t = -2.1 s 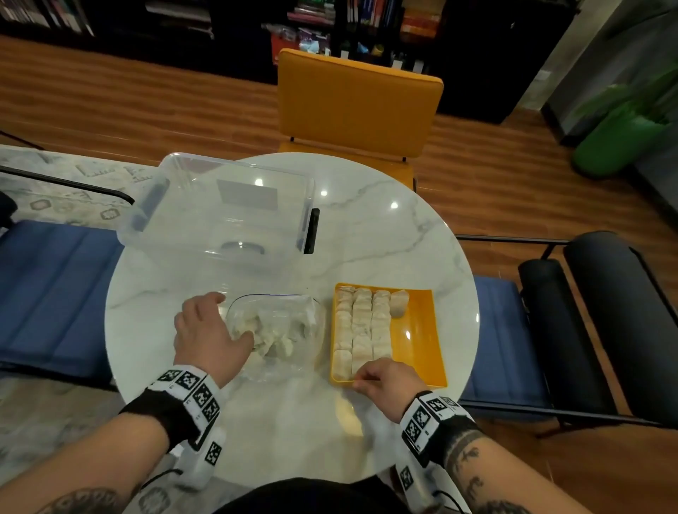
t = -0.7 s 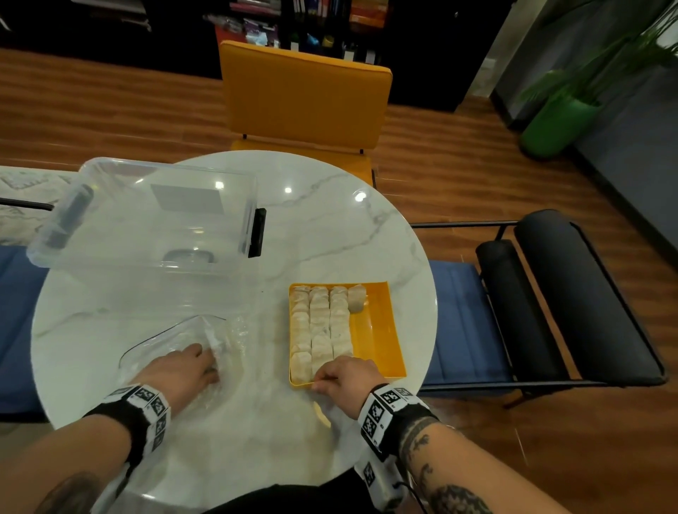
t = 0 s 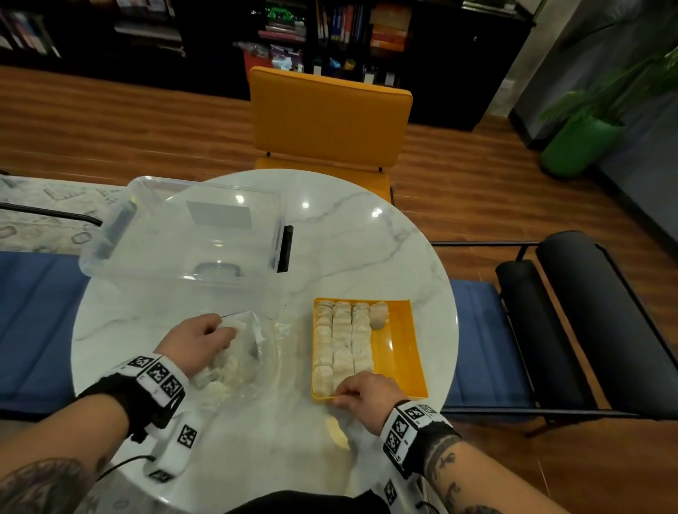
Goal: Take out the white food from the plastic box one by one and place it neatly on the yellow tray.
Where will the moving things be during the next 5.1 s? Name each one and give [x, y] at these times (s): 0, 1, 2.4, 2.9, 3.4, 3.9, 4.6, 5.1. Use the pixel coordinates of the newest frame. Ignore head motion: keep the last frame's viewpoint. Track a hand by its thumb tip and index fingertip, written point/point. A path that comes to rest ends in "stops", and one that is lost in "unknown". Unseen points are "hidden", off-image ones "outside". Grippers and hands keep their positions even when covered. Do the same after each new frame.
clear plastic zip bag: [235, 358] [219, 346] stops
white food piece: hidden [325, 324] [379, 323] [380, 324] [380, 324] [380, 324] [380, 324] hidden
white food piece: hidden hidden hidden hidden [349, 316] [367, 320] [401, 318] [382, 332]
left hand: [234, 331]/[220, 345] [336, 338]/[329, 321] [320, 334]/[309, 322] [319, 312]/[315, 317] [346, 287]/[351, 308] [367, 328]/[374, 315] [329, 321]/[322, 327] [322, 344]/[309, 332]
right hand: [334, 397]/[336, 397] [335, 320]/[336, 328] [387, 315]/[384, 314] [378, 305]/[389, 301] [343, 320]/[354, 321] [374, 317]/[366, 300] [406, 311]/[407, 311] [389, 324]/[386, 325]

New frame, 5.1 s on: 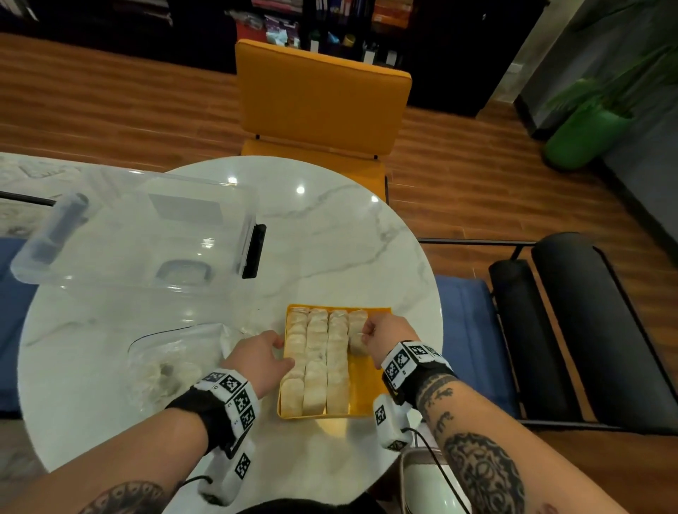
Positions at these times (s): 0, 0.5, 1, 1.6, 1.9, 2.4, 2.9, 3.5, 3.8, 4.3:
white food piece: hidden hidden hidden [324, 356] [323, 349] [366, 349] [357, 349] [357, 352] hidden hidden
white food piece: hidden hidden hidden hidden hidden hidden hidden hidden [288, 352] [305, 358]
left hand: [292, 356]/[281, 341] [294, 358]/[282, 344] [287, 308]/[305, 332] [316, 361]/[321, 343] [326, 366]/[323, 368] [295, 343]/[282, 344] [289, 355]/[278, 341] [288, 343]/[278, 343] [286, 340]/[301, 327] [308, 341]/[322, 342]
right hand: [367, 335]/[364, 336] [364, 333]/[361, 328] [307, 347]/[317, 345] [337, 348]/[334, 346] [329, 344]/[335, 322] [379, 339]/[376, 337] [368, 338]/[363, 336] [365, 332]/[364, 323] [321, 355]/[319, 337] [309, 361]/[304, 356]

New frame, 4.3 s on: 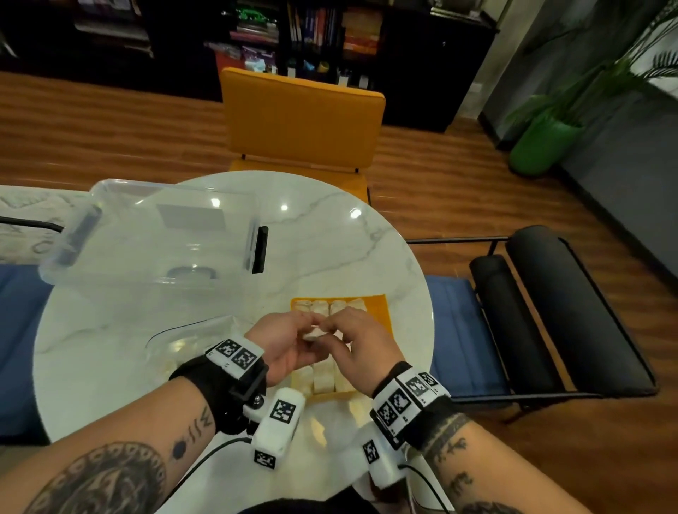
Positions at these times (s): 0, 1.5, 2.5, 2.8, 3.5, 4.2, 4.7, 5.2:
clear plastic zip bag: [189, 344] [189, 344] [208, 364] [214, 359] [186, 353] [218, 351] [206, 344] [206, 344]
white food piece: [317, 333] [356, 344] stops
white food piece: hidden hidden hidden hidden hidden hidden [304, 317] [349, 308]
left hand: [317, 322]/[329, 323] [291, 341]/[288, 317] [181, 380]/[162, 381] [186, 370]/[167, 368] [195, 384]/[190, 344] [216, 337]/[227, 333] [297, 293]/[310, 322] [317, 297]/[320, 303]
right hand: [320, 336]/[315, 332] [366, 331]/[355, 329] [321, 396]/[321, 391] [321, 396]/[322, 391] [319, 396]/[321, 390] [319, 398]/[322, 394] [316, 318]/[320, 310] [352, 300]/[350, 299]

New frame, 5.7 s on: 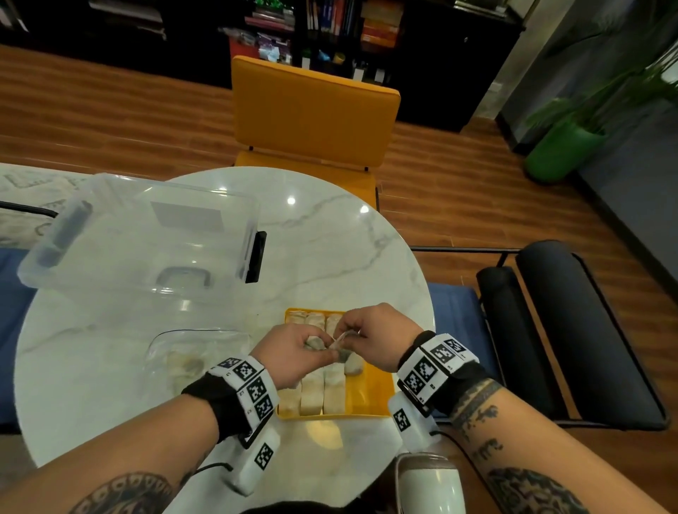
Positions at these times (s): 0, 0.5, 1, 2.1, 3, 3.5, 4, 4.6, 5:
white food piece: [341, 348] [351, 372] [352, 371] hidden [355, 372] [355, 372] [355, 372] hidden hidden
white food piece: hidden hidden hidden [314, 338] [341, 332] [334, 341] [353, 319] [359, 385] [356, 378]
white food piece: hidden hidden hidden hidden hidden hidden [321, 320] [300, 337] [304, 337]
left hand: [342, 350]/[336, 348] [288, 345]/[280, 333] [286, 349]/[281, 337] [308, 305]/[314, 322] [347, 330]/[350, 339] [338, 309]/[340, 330] [318, 315]/[323, 314] [298, 329]/[296, 329] [303, 331]/[303, 331]
right hand: [343, 337]/[335, 336] [358, 370]/[351, 370] [363, 353]/[354, 350] [330, 331]/[333, 337] [345, 317]/[344, 304] [347, 322]/[343, 320] [366, 309]/[359, 305] [371, 371]/[362, 371] [364, 358]/[356, 356]

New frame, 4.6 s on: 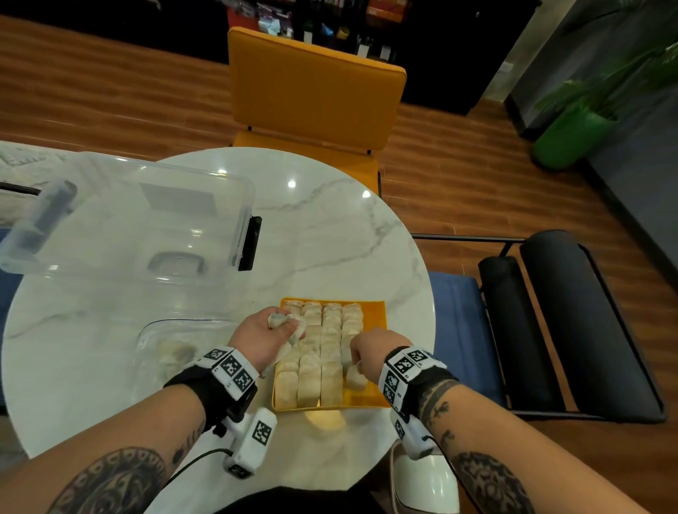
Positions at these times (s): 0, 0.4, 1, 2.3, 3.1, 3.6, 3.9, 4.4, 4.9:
white food piece: [296, 327] [299, 329] [327, 345] [352, 375] [350, 384] stops
white food piece: hidden hidden hidden hidden [289, 336] [307, 330] [308, 337] [315, 335] [322, 336]
left hand: [293, 319]/[292, 319] [299, 321]/[298, 321] [335, 330]/[337, 330] [284, 347]/[278, 333] [312, 340]/[291, 315] [304, 334]/[305, 338] [299, 320]/[300, 328] [301, 323]/[309, 311] [311, 317]/[308, 323]
right hand: [369, 363]/[359, 362] [361, 349]/[353, 346] [329, 333]/[333, 321] [362, 368]/[358, 365] [304, 338]/[311, 324] [324, 313]/[323, 322] [322, 329]/[314, 338] [328, 324]/[325, 327] [337, 327]/[321, 328]

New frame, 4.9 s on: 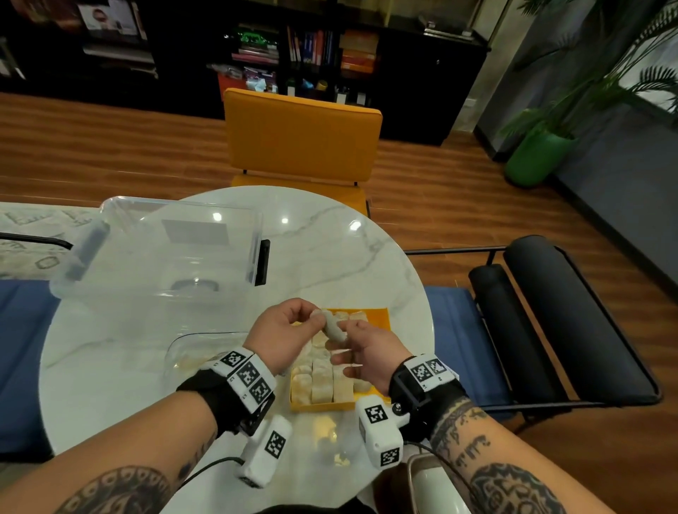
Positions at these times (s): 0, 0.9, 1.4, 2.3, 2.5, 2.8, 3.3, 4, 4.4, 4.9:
clear plastic zip bag: [201, 358] [201, 358] [201, 358] [201, 358] [201, 358] [201, 358] [201, 358] [201, 358] [201, 358] [217, 377]
white food piece: [334, 327] [360, 353] [365, 383] [365, 388] [365, 389] [365, 391] hidden hidden hidden hidden
white food piece: hidden hidden hidden [309, 337] [314, 332] [330, 336] [366, 384] [365, 388] [366, 387] hidden
left hand: [323, 315]/[321, 320] [326, 340]/[326, 340] [309, 344]/[305, 342] [282, 274]/[321, 297] [297, 271]/[326, 294] [329, 348]/[326, 335] [298, 368]/[285, 336] [297, 368]/[288, 337] [287, 346]/[286, 333] [200, 380]/[162, 374]
right hand: [345, 324]/[331, 327] [362, 356]/[360, 356] [372, 371]/[366, 368] [307, 324]/[319, 340] [318, 317]/[323, 326] [332, 323]/[336, 314] [367, 383]/[363, 381] [373, 379]/[369, 375] [359, 373]/[363, 363] [332, 409]/[338, 396]

